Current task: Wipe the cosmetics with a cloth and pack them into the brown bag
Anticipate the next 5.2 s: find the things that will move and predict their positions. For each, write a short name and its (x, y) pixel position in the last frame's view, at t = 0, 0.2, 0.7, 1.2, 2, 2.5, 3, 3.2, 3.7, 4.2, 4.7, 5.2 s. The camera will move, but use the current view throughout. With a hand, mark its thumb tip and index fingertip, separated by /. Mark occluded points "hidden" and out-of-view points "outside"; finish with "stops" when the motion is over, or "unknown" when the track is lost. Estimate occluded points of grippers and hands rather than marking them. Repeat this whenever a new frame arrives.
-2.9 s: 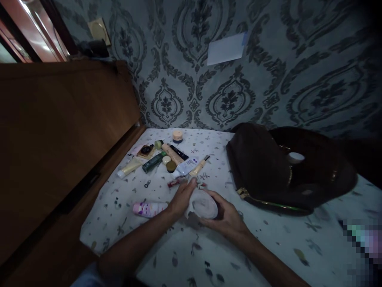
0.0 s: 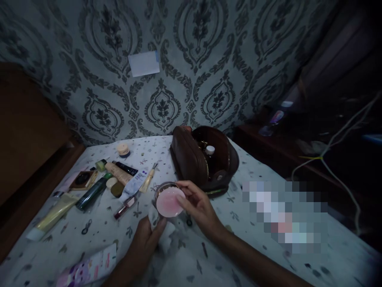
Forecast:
round pink compact: (170, 200) (177, 198) (153, 210) (148, 212) (146, 216) (139, 218) (132, 221) stops
white cloth: (163, 230) (163, 225) (93, 185) hidden hidden (171, 213) (161, 216) (157, 225) (171, 228) (167, 220) (168, 220) (172, 225)
square gold and black perfume bottle: (83, 179) (83, 179) (83, 179) hidden hidden hidden (179, 201) (174, 204) (178, 212) (180, 207) (179, 202) (184, 207)
left hand: (163, 216)/(164, 225) (169, 213)/(169, 209) (98, 189)/(99, 177) (85, 174)/(76, 170) (92, 173)/(79, 172) (169, 223)/(165, 189) (154, 220)/(158, 214) (154, 216)/(159, 208) (167, 212)/(171, 203) (161, 205)/(167, 197) (164, 209)/(170, 201) (168, 216)/(175, 203)
right hand: (176, 196)/(173, 186) (183, 195)/(182, 188) (158, 205)/(155, 202) (159, 208)/(158, 201) (156, 225)/(155, 201) (171, 223)/(159, 208) (185, 214)/(178, 204) (178, 222)/(174, 211) (180, 230)/(171, 222) (178, 225)/(173, 216) (177, 222)/(178, 209) (180, 217)/(183, 222)

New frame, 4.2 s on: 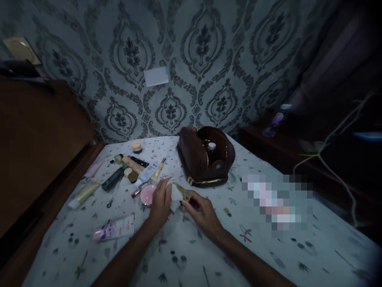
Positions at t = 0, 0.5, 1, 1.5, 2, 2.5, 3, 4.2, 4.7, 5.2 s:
white cloth: (175, 197) (176, 198) (179, 200) (176, 203) (176, 201) (180, 196) (166, 190) (174, 191) (181, 198) (185, 218)
square gold and black perfume bottle: (186, 196) (183, 192) (188, 196) (186, 190) (187, 194) (190, 190) (183, 195) (178, 202) (180, 208) (182, 200)
left hand: (170, 185)/(175, 180) (172, 189)/(177, 184) (176, 192)/(181, 185) (173, 188)/(177, 189) (173, 190)/(176, 180) (185, 201)/(179, 178) (170, 187)/(172, 182) (168, 195)/(173, 188) (174, 199)/(183, 192) (178, 220)/(193, 215)
right hand: (183, 200)/(179, 195) (182, 197)/(184, 190) (185, 193)/(188, 200) (188, 189)/(185, 185) (184, 192)/(185, 186) (195, 182)/(191, 181) (185, 192)/(184, 182) (180, 219)/(182, 186) (181, 222)/(183, 197) (182, 222)/(183, 199)

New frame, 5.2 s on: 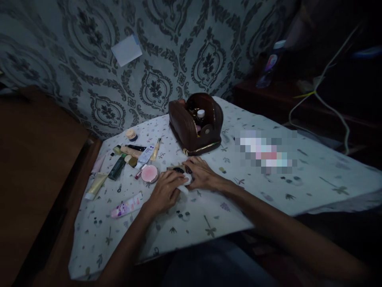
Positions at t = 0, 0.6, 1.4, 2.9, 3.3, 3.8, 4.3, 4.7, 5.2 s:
white cloth: (184, 184) (170, 178) (188, 182) (167, 182) (168, 172) (187, 172) (168, 174) (169, 176) (165, 178)
square gold and black perfume bottle: (183, 171) (178, 175) (177, 173) (176, 176) (179, 175) (191, 170) (177, 175) stops
left hand: (178, 187)/(190, 180) (164, 181)/(170, 171) (182, 187)/(190, 177) (164, 184)/(167, 168) (164, 172)/(169, 160) (183, 179)/(187, 166) (165, 175)/(167, 164) (166, 176)/(168, 167) (162, 184)/(164, 174)
right hand: (185, 189)/(183, 170) (185, 187)/(178, 164) (186, 183)/(179, 166) (180, 173)/(179, 173) (181, 172)/(183, 172) (181, 176)/(183, 174) (179, 170)/(183, 168) (182, 183)/(177, 163) (179, 190)/(176, 165)

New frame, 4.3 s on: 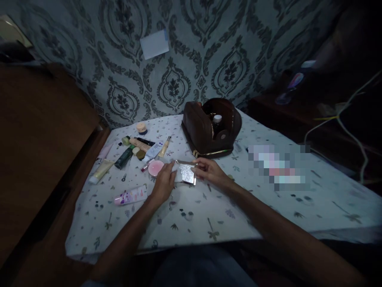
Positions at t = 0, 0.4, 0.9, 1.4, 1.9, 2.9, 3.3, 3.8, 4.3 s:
white cloth: (176, 171) (177, 173) (173, 175) (174, 175) (173, 181) (180, 186) (178, 165) (186, 183) (174, 176)
left hand: (174, 171)/(177, 161) (174, 173)/(177, 164) (169, 180)/(173, 171) (172, 179)/(175, 170) (173, 185)/(176, 178) (177, 189)/(183, 182) (172, 170)/(179, 161) (172, 185)/(190, 182) (165, 182)/(176, 174)
right hand: (190, 169)/(192, 168) (190, 183)/(187, 162) (185, 189)/(185, 164) (189, 188)/(185, 166) (189, 187)/(185, 164) (187, 184)/(184, 164) (188, 184)/(185, 157) (190, 185)/(189, 154) (184, 181)/(180, 166)

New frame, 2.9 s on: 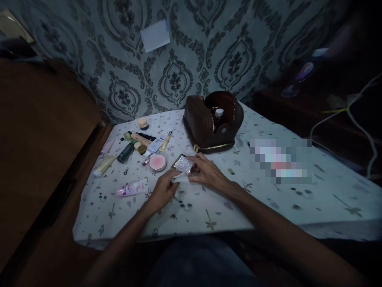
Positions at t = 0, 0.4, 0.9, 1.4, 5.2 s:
white cloth: (180, 179) (178, 159) (186, 176) (174, 169) hidden
left hand: (177, 182)/(183, 175) (172, 163)/(180, 154) (172, 178)/(189, 175) (166, 175)/(176, 167) unknown
right hand: (187, 177)/(184, 158) (188, 177)/(186, 151) (190, 178)/(189, 147) (184, 174)/(180, 160) (226, 119)/(223, 117)

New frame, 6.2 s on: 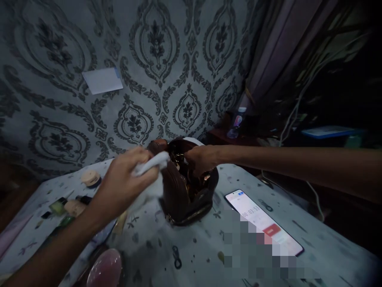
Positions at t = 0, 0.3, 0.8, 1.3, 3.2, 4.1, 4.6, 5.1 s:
left hand: (156, 158)/(157, 159) (177, 151)/(186, 149) (182, 154)/(182, 152) (173, 156)/(175, 148) (169, 159)/(174, 155) unknown
right hand: (197, 177)/(196, 171) (195, 175)/(190, 166) (195, 175)/(191, 166) (194, 174)/(190, 165) (184, 152)/(182, 149) (186, 151)/(183, 152) (180, 153)/(177, 154) (184, 147)/(180, 148)

